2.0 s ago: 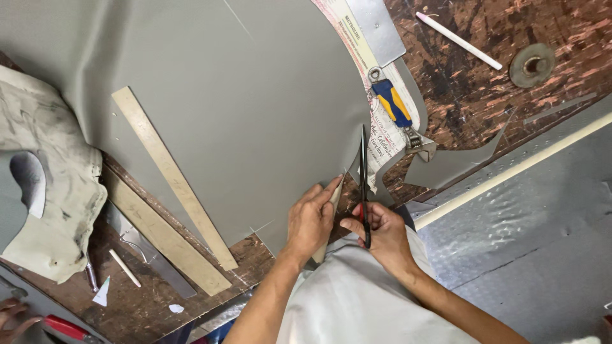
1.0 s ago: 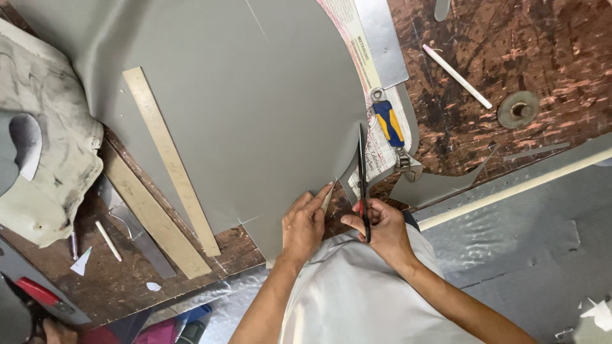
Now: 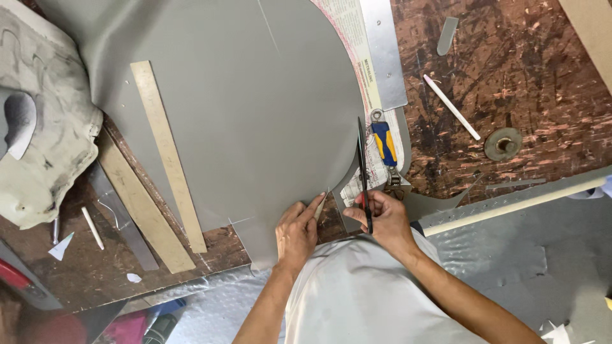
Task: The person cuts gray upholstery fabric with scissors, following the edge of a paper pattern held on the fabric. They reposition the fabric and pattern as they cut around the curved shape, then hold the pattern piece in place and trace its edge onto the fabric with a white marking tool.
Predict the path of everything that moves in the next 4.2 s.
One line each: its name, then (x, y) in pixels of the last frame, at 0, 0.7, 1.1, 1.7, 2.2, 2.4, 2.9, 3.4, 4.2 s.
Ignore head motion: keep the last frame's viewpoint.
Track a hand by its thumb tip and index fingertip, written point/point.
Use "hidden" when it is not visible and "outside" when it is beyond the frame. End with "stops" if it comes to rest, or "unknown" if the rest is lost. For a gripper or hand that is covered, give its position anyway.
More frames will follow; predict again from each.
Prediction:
scissors with red and black handles: (364, 178) (368, 166) (368, 151) (370, 138) (371, 121) (370, 112) (366, 95) (364, 77) (364, 64)
large gray upholstery fabric sheet: (244, 110) (246, 106) (241, 101) (240, 97) (241, 91) (242, 93) (242, 88) (244, 80) (246, 57)
left hand: (309, 219)/(322, 194) (311, 216)/(320, 191) (311, 214)/(318, 189) (312, 211)/(317, 187) (311, 205)/(316, 182) (310, 204)/(315, 181) (310, 199)/(315, 175) (311, 194)/(315, 167) outside
right hand: (347, 212)/(355, 206) (352, 201)/(359, 195) (354, 188)/(361, 181) (358, 175)/(365, 167) (360, 160)/(368, 151) (359, 151)/(367, 142) (358, 134)/(365, 127) (357, 119)/(365, 110) (359, 105)/(365, 96)

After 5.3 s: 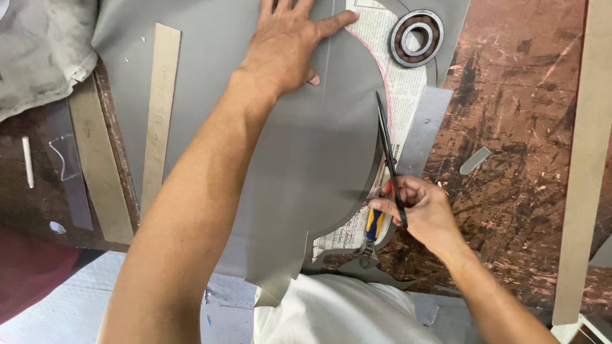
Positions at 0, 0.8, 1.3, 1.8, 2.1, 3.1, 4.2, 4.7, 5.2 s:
scissors with red and black handles: (390, 162) (396, 150) (396, 138) (400, 124) (401, 118) (400, 95) (386, 85) (444, 183) (365, 160)
large gray upholstery fabric sheet: (282, 129) (281, 127) (278, 128) (278, 128) (279, 127) (277, 128) (272, 135) (229, 153) (207, 150)
left hand: (314, 82)/(351, 15) (311, 83)/(349, 15) (307, 84)/(346, 16) (307, 84)/(345, 15) (307, 84)/(345, 16) (308, 82)/(345, 12) (297, 83)/(331, 12) (332, 227)/(309, 182) (259, 197)/(248, 186)
right hand: (374, 206)/(382, 196) (384, 193)/(393, 183) (389, 182)/(395, 172) (397, 172)/(403, 159) (401, 167)/(407, 153) (410, 146)/(415, 129) (395, 138)/(405, 116) (422, 225)/(428, 203) (351, 202)/(358, 187)

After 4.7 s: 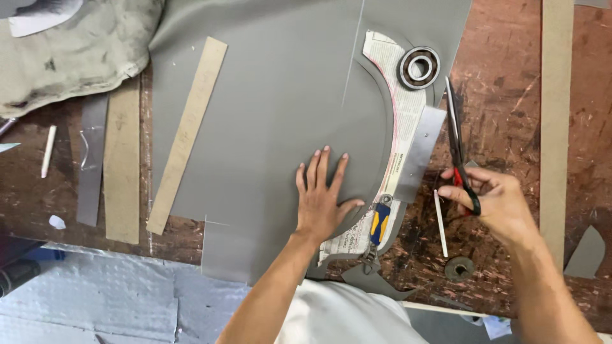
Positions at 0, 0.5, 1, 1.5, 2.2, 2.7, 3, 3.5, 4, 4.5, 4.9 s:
scissors with red and black handles: (458, 158) (388, 136) (383, 123) (347, 126) (343, 112) (345, 107) (348, 90) (350, 82) (489, 171) (511, 205) (511, 205)
large gray upholstery fabric sheet: (277, 129) (259, 118) (256, 113) (254, 112) (256, 114) (257, 112) (257, 111) (257, 110) (251, 115) (271, 128) (271, 128)
left hand: (361, 201)/(345, 156) (301, 167)/(292, 157) (296, 150)/(285, 137) (295, 150)/(284, 134) (289, 150)/(279, 134) (287, 149)/(278, 134) (287, 150)/(276, 133) (285, 154)/(274, 137) (289, 185)/(279, 170) (350, 268)/(352, 257) (349, 284)/(356, 270)
right hand: (442, 192)/(444, 178) (381, 173)/(385, 164) (371, 141)/(377, 139) (331, 139)/(334, 140) (314, 122)/(320, 125) (313, 116)/(322, 120) (315, 100)/(323, 105) (315, 101)/(323, 107) (459, 202)/(483, 188) (461, 271)/(484, 263) (367, 271)/(390, 253)

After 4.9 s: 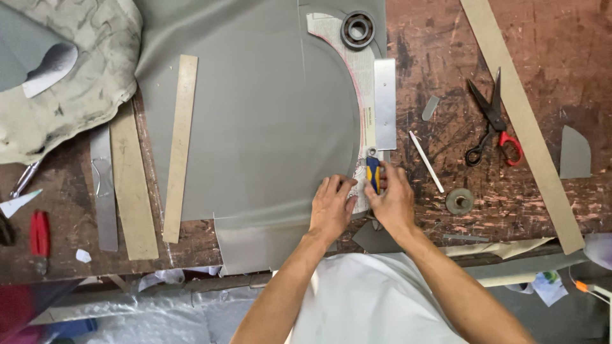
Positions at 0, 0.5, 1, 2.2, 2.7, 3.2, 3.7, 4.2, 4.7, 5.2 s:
blue and yellow adjustable wrench: (374, 178) (443, 149) (434, 157) stops
round steel ball bearing: (358, 30) (358, 30) (361, 24) (401, 46) stops
short rectangular metal plate: (385, 104) (385, 104) (393, 77) (428, 61) stops
white marking pencil: (427, 161) (427, 161) (427, 161) (455, 153) (424, 236) (354, 231) (372, 238) (352, 239) (363, 238) (380, 222)
left hand: (353, 199)/(355, 183) (350, 184)/(352, 173) (374, 39)/outside (369, 211)/(375, 184) (343, 197)/(349, 172) (322, 256)/(328, 221) (316, 260)/(321, 216) (315, 259)/(322, 214) stops
right hand: (367, 184)/(382, 161) (427, 143)/(446, 123) (391, 75)/(414, 42) (462, 154)/(465, 130) (415, 229)/(411, 230) (344, 245)/(340, 225) (341, 250)/(341, 237) (325, 253)/(320, 241) (333, 248)/(329, 238) (346, 237)/(341, 227)

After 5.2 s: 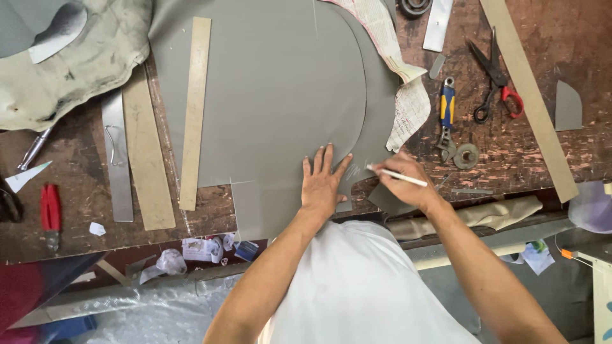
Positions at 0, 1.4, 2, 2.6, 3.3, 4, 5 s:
curved newspaper pattern: (406, 71) (392, 83) (363, 100) (501, 240) outside outside hidden
white marking pencil: (398, 176) (419, 157) (385, 141) outside outside outside hidden
long tan cardboard strip: (520, 78) (520, 78) (520, 78) (520, 78) (520, 78) (520, 78) (554, 13)
left hand: (344, 201)/(350, 153) (335, 215)/(340, 168) (337, 211)/(337, 170) (541, 241)/(545, 201) outside outside outside
right hand: (380, 173)/(374, 165) (410, 135)/(411, 118) (363, 142)/(365, 139) (580, 244)/(586, 230) outside outside unknown

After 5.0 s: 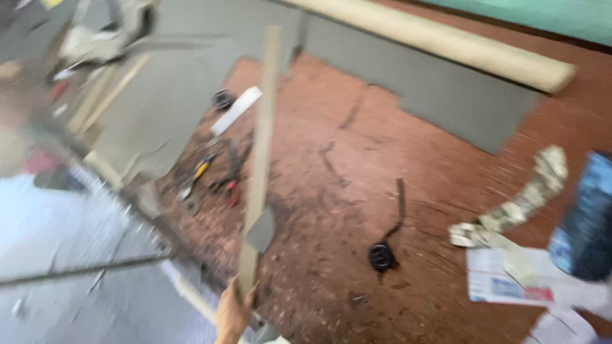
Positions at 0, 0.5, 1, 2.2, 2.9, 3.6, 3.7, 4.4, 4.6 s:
white marking pencil: hidden hidden hidden (96, 112) (73, 120) (72, 116) (71, 117) (82, 117) (90, 125)
narrow tan cardboard strip: (117, 91) (117, 91) (117, 91) (117, 91) (113, 83) (91, 73) (85, 73) (46, 59) (39, 61)
long tan cardboard strip: (260, 158) (136, 32) stops
left hand: (255, 286)/(237, 271) (266, 331)/(269, 311) (164, 294)/(164, 308) (42, 200)/(46, 199) (50, 96)/(47, 84) (43, 87)/(47, 84) (38, 86)/(42, 84) (34, 71)/(34, 62) (59, 75)/(60, 61)

